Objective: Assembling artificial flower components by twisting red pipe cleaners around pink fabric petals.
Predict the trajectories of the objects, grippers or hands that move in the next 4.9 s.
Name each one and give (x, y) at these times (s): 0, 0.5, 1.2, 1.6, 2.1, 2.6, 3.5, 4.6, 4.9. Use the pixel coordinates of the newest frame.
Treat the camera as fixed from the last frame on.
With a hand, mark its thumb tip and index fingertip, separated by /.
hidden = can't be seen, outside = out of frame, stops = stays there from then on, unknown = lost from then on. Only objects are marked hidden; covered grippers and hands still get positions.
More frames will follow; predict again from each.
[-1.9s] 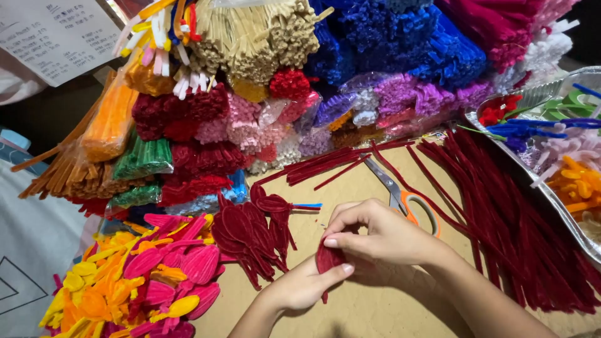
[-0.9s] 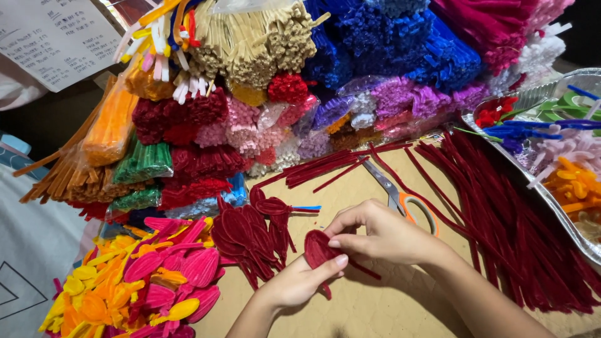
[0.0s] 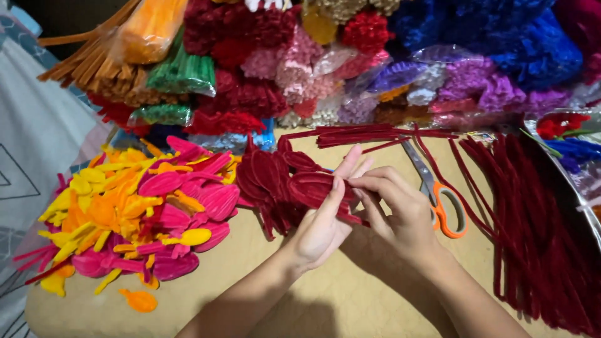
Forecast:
dark red pipe cleaner petal: (315, 190) (314, 191) (320, 209) (348, 224) (354, 255) (366, 260) (365, 229) (379, 265) (353, 247)
left hand: (342, 177)/(355, 148) (336, 177)/(348, 145) (345, 191)/(344, 147) (336, 195)/(366, 200) (362, 242)/(368, 244) (374, 249)/(365, 259) (355, 228)/(347, 234) (379, 262)/(374, 262) (356, 227)/(365, 236)
right hand: (356, 189)/(349, 179) (344, 208)/(346, 179) (358, 205)/(354, 201) (384, 209)/(379, 205) (380, 233)/(378, 232) (392, 252)/(377, 243) (371, 236)/(375, 254) (386, 254)/(385, 257) (373, 234)/(384, 228)

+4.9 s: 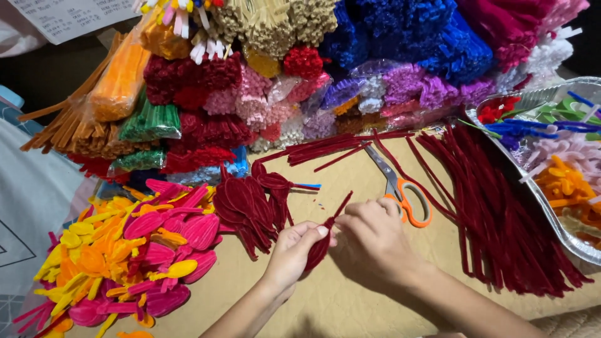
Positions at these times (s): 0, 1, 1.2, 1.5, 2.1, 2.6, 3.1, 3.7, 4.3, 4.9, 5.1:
dark red pipe cleaner petal: (318, 247) (329, 188) (334, 191) (324, 210) (264, 199) (254, 205) hidden hidden hidden hidden hidden
short dark red pipe cleaner: (339, 159) (339, 159) (339, 159) (339, 159) (339, 159) (327, 163) (323, 193) (287, 168) (329, 209) (312, 180) (308, 179)
left hand: (325, 229)/(334, 235) (328, 204)/(324, 209) (333, 206)/(328, 212) (330, 203)/(328, 193) (178, 225)/(145, 186) (215, 187)/(195, 167) (308, 160)/(307, 155) (253, 158)/(252, 150) (318, 185)/(316, 178) (297, 173)/(295, 169) (289, 173)/(289, 170)
right hand: (331, 231)/(339, 225) (341, 205)/(341, 204) (337, 201)/(338, 208) (330, 221)/(333, 222) (279, 210)/(279, 212) (332, 164)/(337, 158) (315, 187)/(312, 185) (322, 181)/(316, 178) (335, 174)/(333, 153) (313, 194)/(319, 183) (315, 190)/(318, 176)

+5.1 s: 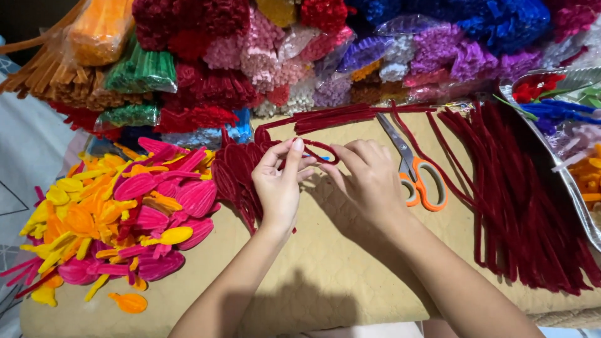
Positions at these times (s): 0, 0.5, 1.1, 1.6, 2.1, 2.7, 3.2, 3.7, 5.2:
short dark red pipe cleaner: (321, 151) (311, 149) (264, 143) (281, 158) (249, 145) (297, 165) (272, 161) (263, 163) (266, 155)
short dark red pipe cleaner: hidden hidden (306, 129) (325, 172) (317, 132) (351, 181) (324, 152) (315, 148) (298, 200)
short dark red pipe cleaner: hidden hidden hidden (334, 200) (334, 200) (334, 200) (334, 200) (334, 200) (330, 169)
left hand: (299, 142)/(298, 140) (294, 139)/(295, 139) (283, 136)/(287, 140) (312, 143)/(309, 135) (275, 128)/(278, 124) (332, 161)/(330, 157) (296, 143)/(296, 141) (288, 142)/(286, 141) (293, 135)/(291, 129)
right hand: (326, 164)/(331, 149) (320, 163)/(319, 156) (329, 130)/(331, 123) (333, 179)/(328, 174) (364, 134)/(356, 128) (341, 162)/(347, 113) (317, 172)/(326, 153) (330, 162)/(330, 154) (331, 176)/(325, 162)

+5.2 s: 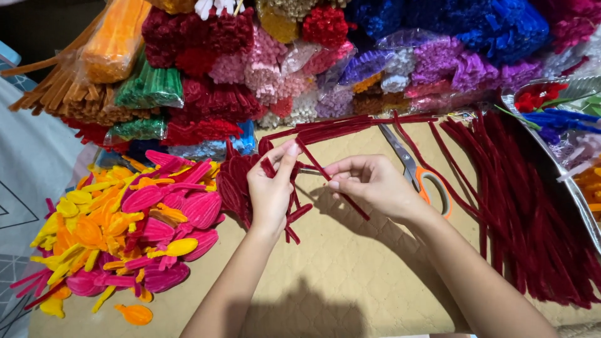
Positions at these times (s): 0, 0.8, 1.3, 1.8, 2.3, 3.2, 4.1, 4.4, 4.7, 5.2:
short dark red pipe cleaner: (269, 168) (269, 162) (301, 180) (269, 178) (266, 179) (261, 173) (295, 181) hidden hidden hidden
short dark red pipe cleaner: (297, 215) (297, 215) (297, 215) (297, 215) (297, 215) (297, 215) (302, 215) (303, 215) (304, 215) (320, 192)
short dark red pipe cleaner: (332, 180) (329, 171) (344, 201) (314, 164) (312, 162) (304, 164) (326, 156) (342, 148) (341, 168) (329, 168)
left hand: (294, 147)/(293, 141) (295, 147)/(295, 148) (338, 174)/(334, 169) (285, 155)/(287, 156) (285, 155)/(286, 156) (282, 150)/(283, 150) (329, 167)/(327, 167) (337, 192)/(327, 183) (284, 227)/(288, 217) (321, 190)/(328, 181)
right hand: (332, 188)/(327, 173) (370, 142)/(358, 129) (341, 182)/(346, 129) (321, 180)/(326, 163) (327, 175)/(331, 163) (326, 190)/(321, 181) (332, 169)/(327, 165) (349, 152)/(347, 156) (361, 168)/(358, 171) (350, 181)/(352, 185)

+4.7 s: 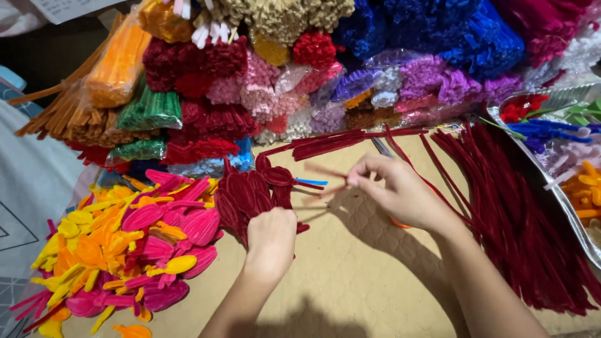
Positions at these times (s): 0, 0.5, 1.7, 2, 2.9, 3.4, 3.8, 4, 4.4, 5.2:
short dark red pipe cleaner: (301, 228) (314, 206) (293, 178) (299, 180) (297, 180) (308, 182) hidden hidden hidden hidden
short dark red pipe cleaner: (334, 182) (323, 182) (311, 170) (322, 170) (323, 166) (324, 162) hidden hidden hidden hidden
left hand: (283, 240)/(286, 231) (316, 204)/(322, 195) (320, 182)/(309, 179) (329, 189)/(318, 183) (322, 183)/(317, 184) (271, 166)/(275, 141) (274, 173)/(280, 144) (295, 178)/(303, 164) (308, 178)/(300, 174) (319, 181)/(311, 184)
right hand: (354, 182)/(352, 184) (344, 194)/(345, 198) (321, 195)/(321, 194) (326, 191)/(325, 189) (324, 186)/(320, 185) (330, 186)/(328, 185) (303, 199)/(303, 201) (323, 185)/(326, 185) (322, 188)/(321, 185) (323, 191)/(320, 187)

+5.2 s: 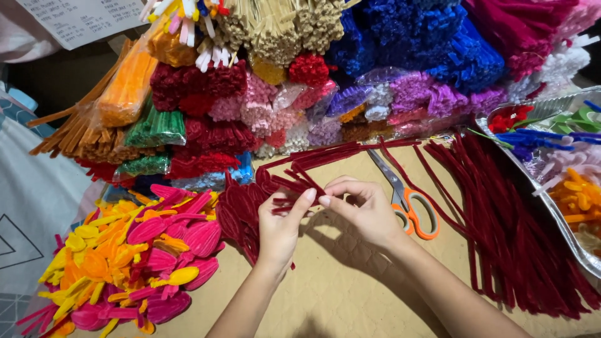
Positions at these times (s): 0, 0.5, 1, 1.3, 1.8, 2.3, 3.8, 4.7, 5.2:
bunch of folded dark red pipe cleaners: (299, 190) (300, 190) (322, 206) (310, 260) (328, 252) (315, 220) (289, 202) (203, 175) (193, 184)
long dark red pipe cleaner: hidden hidden hidden hidden hidden hidden (353, 171) (269, 173) (274, 172)
left hand: (316, 191)/(309, 194) (319, 191)/(311, 201) (287, 185)/(304, 179) (327, 244)/(340, 247) (349, 257)/(339, 283) (335, 218)/(334, 246) (302, 193)/(318, 172) (211, 162)/(218, 144) (192, 167)/(198, 145)
right hand: (320, 201)/(317, 197) (321, 203)/(319, 196) (348, 199)/(352, 203) (322, 245)/(329, 242) (340, 242)/(343, 242) (500, 184)/(491, 179) (369, 178)/(360, 183) (340, 188)/(333, 184) (357, 177)/(345, 171)

